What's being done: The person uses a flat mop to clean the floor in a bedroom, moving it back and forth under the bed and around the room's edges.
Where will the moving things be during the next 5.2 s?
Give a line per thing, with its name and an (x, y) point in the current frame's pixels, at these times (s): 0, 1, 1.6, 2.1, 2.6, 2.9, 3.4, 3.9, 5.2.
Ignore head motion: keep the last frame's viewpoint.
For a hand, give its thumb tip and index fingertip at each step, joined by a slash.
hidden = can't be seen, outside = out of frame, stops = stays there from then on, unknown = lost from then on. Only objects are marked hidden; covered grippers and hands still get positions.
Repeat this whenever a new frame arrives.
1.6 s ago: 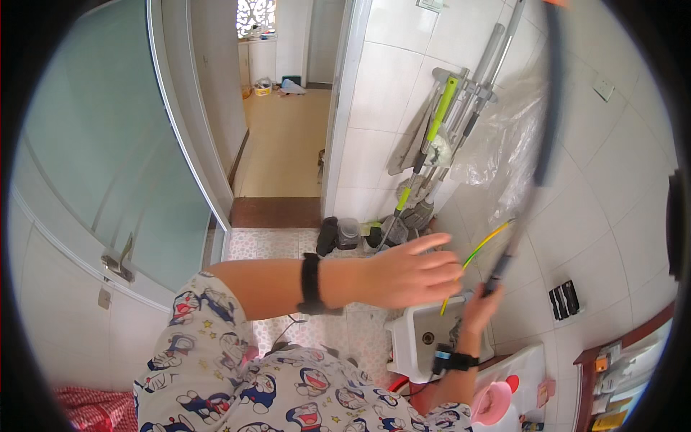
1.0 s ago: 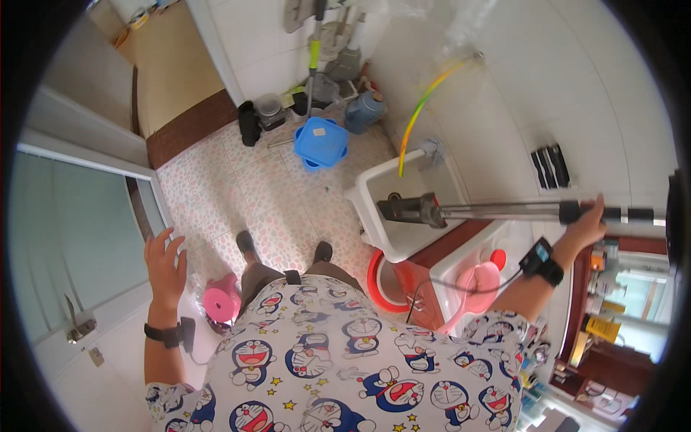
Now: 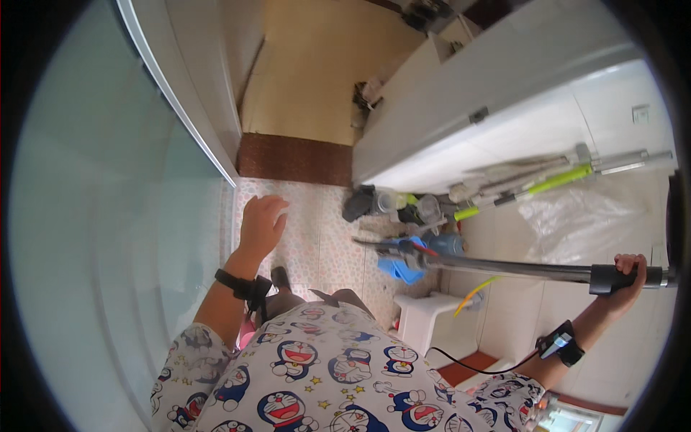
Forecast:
flat mop with gray and steel handle: (601, 280) outside outside outside outside outside outside hidden hidden
left hand: (284, 214)/(286, 204) (282, 26)/(281, 21) outside outside outside outside outside outside unknown
right hand: (641, 255)/(633, 262) outside outside outside outside outside unknown

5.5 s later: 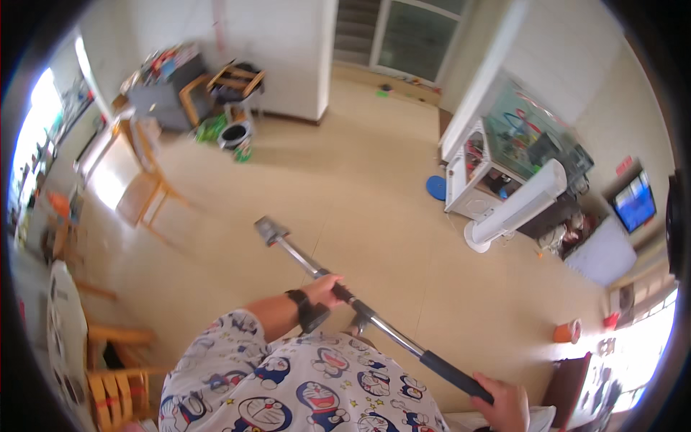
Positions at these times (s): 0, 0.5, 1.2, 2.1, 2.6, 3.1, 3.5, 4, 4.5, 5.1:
flat mop with gray and steel handle: (333, 285) (351, 158) (406, 84) (425, 60) (454, 66) (480, 77) (500, 86) (522, 97) (537, 112) (539, 126)
left hand: (341, 275)/(344, 283) (339, 177)/(342, 184) (406, 108)/(406, 111) (425, 82)/(425, 83) (454, 84)/(453, 85) (477, 94)/(475, 95) (499, 100)/(497, 100) (522, 112)/(522, 112) (538, 125)/(537, 124) (539, 137)/(539, 137)
right hand: (482, 394)/(486, 372) (478, 180)/(474, 169) (471, 83)/(472, 82) (443, 38)/(451, 41) (460, 46)/(466, 50) (471, 46)/(475, 50) (489, 57)/(491, 60) (526, 81)/(528, 84) (546, 107)/(547, 110) (559, 135)/(558, 136)

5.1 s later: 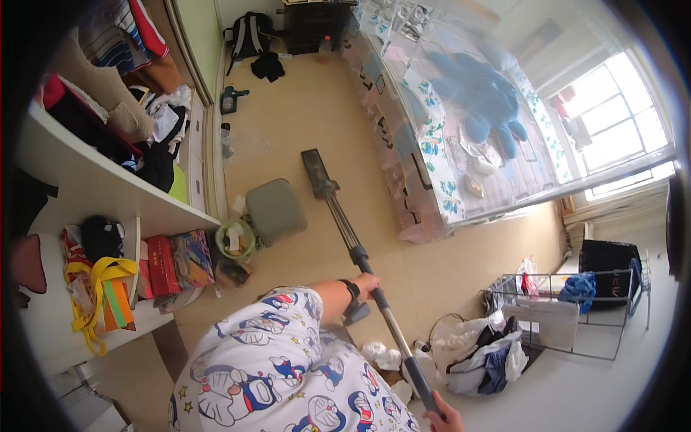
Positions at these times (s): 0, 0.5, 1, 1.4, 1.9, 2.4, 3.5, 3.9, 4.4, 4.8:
flat mop with gray and steel handle: (362, 261) (383, 193) (347, 93) (337, 84) (354, 121) (397, 280) (325, 108) (333, 140) (394, 286) (433, 326)
left hand: (379, 282)/(378, 281) (396, 210)/(396, 218) (355, 111)/(349, 118) (342, 106)/(333, 109) (367, 158)/(359, 148) (410, 308)/(406, 318) (333, 128)/(335, 133) (346, 160)/(348, 166) (412, 310)/(411, 321) (445, 353)/(441, 360)
right hand: (432, 419)/(432, 404) (488, 306)/(482, 288) (411, 148)/(408, 147) (390, 136)/(386, 137) (424, 210)/(419, 211) outside (406, 162)/(399, 163) (424, 214)/(417, 212) (473, 417)/(470, 421) outside

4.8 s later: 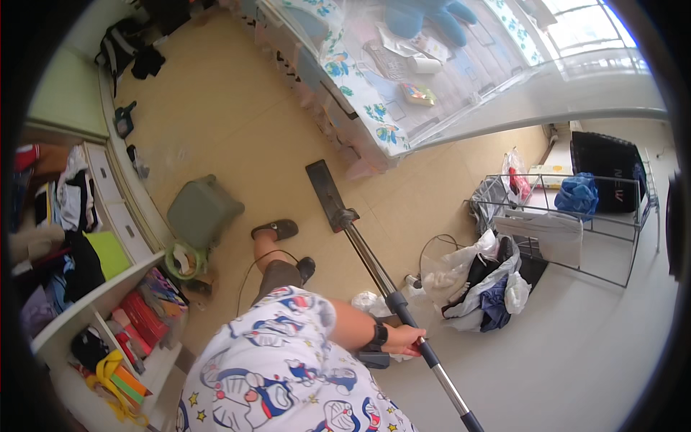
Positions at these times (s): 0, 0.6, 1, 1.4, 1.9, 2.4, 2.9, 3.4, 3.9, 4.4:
flat mop with gray and steel handle: (401, 309) (261, 112) (256, 77) (302, 174) (330, 352) (389, 325) (475, 211) (450, 251) (352, 348) (329, 401)
left hand: (425, 330)/(422, 339) (279, 151)/(284, 159) (268, 102)/(253, 105) (311, 190)/(300, 199) (325, 371)/(317, 376) (369, 343)/(363, 339) (448, 226)/(444, 221) (427, 262)/(423, 240) (331, 358)/(328, 338) (311, 409)/(307, 407)
right hand: outside (340, 240)/(335, 231) (307, 179)/(303, 175) (382, 351)/(377, 333) outside outside (440, 304)/(439, 295) (408, 373)/(407, 362) outside outside

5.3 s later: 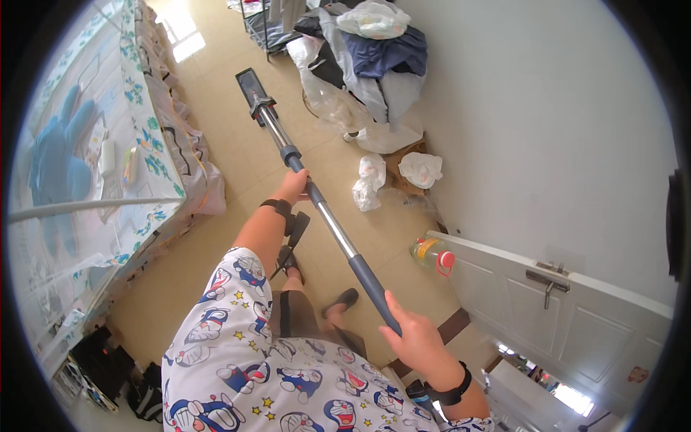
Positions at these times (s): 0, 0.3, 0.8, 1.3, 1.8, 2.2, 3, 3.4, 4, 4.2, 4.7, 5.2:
flat mop with gray and steel handle: (294, 161) (344, 211) (394, 294) (282, 164) (270, 132) (332, 217) (389, 280) (270, 188) (195, 57) (185, 37) (167, 3) outside
left hand: (309, 170)/(310, 176) (359, 228)/(358, 235) (418, 313)/(418, 322) (309, 182)/(315, 190) (294, 151)/(286, 151) (352, 235)/(340, 233) (414, 282)/(414, 287) (312, 192)/(321, 197) (225, 73)/(233, 78) (215, 55)/(220, 60) (194, 13)/(195, 18) (176, 0)/(172, 7)
right hand: (386, 329)/(394, 292) (430, 375)/(439, 349) outside (404, 325)/(417, 298) (360, 273)/(356, 256) (431, 354)/(422, 341) (506, 379)/(505, 369) (435, 327)/(433, 295) (284, 52)/(278, 57) (256, 12)/(256, 22) outside outside

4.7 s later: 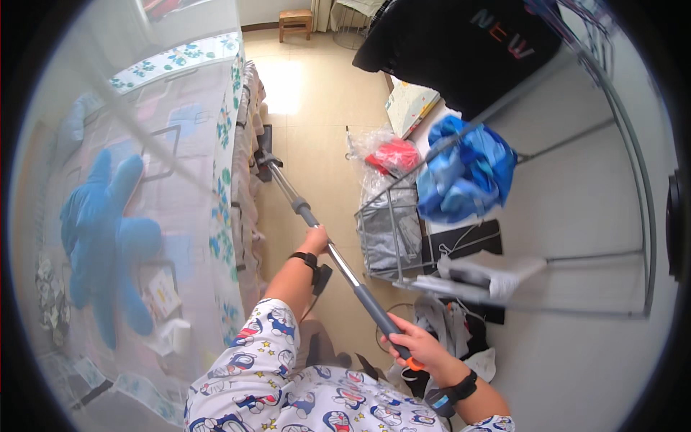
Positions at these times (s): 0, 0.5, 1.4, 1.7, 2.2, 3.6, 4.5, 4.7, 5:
flat mop with gray and steel handle: (304, 211) (295, 129) (373, 327) (375, 266) (329, 132) (267, 24) (308, 20) (286, 22) (237, 35)
left hand: (328, 224)/(325, 229) (309, 151)/(300, 152) (375, 359)/(374, 354) (393, 285)/(391, 291) (349, 157)/(347, 165) (274, 42)/(277, 49) (327, 17)/(330, 18) (304, 23)/(308, 25) (247, 53)/(249, 60)
right hand: (394, 337)/(388, 315) (353, 212)/(346, 213) outside (479, 416)/(479, 399) (428, 215)/(431, 207) (317, 9)/(319, 12) outside outside outside/(303, 4)

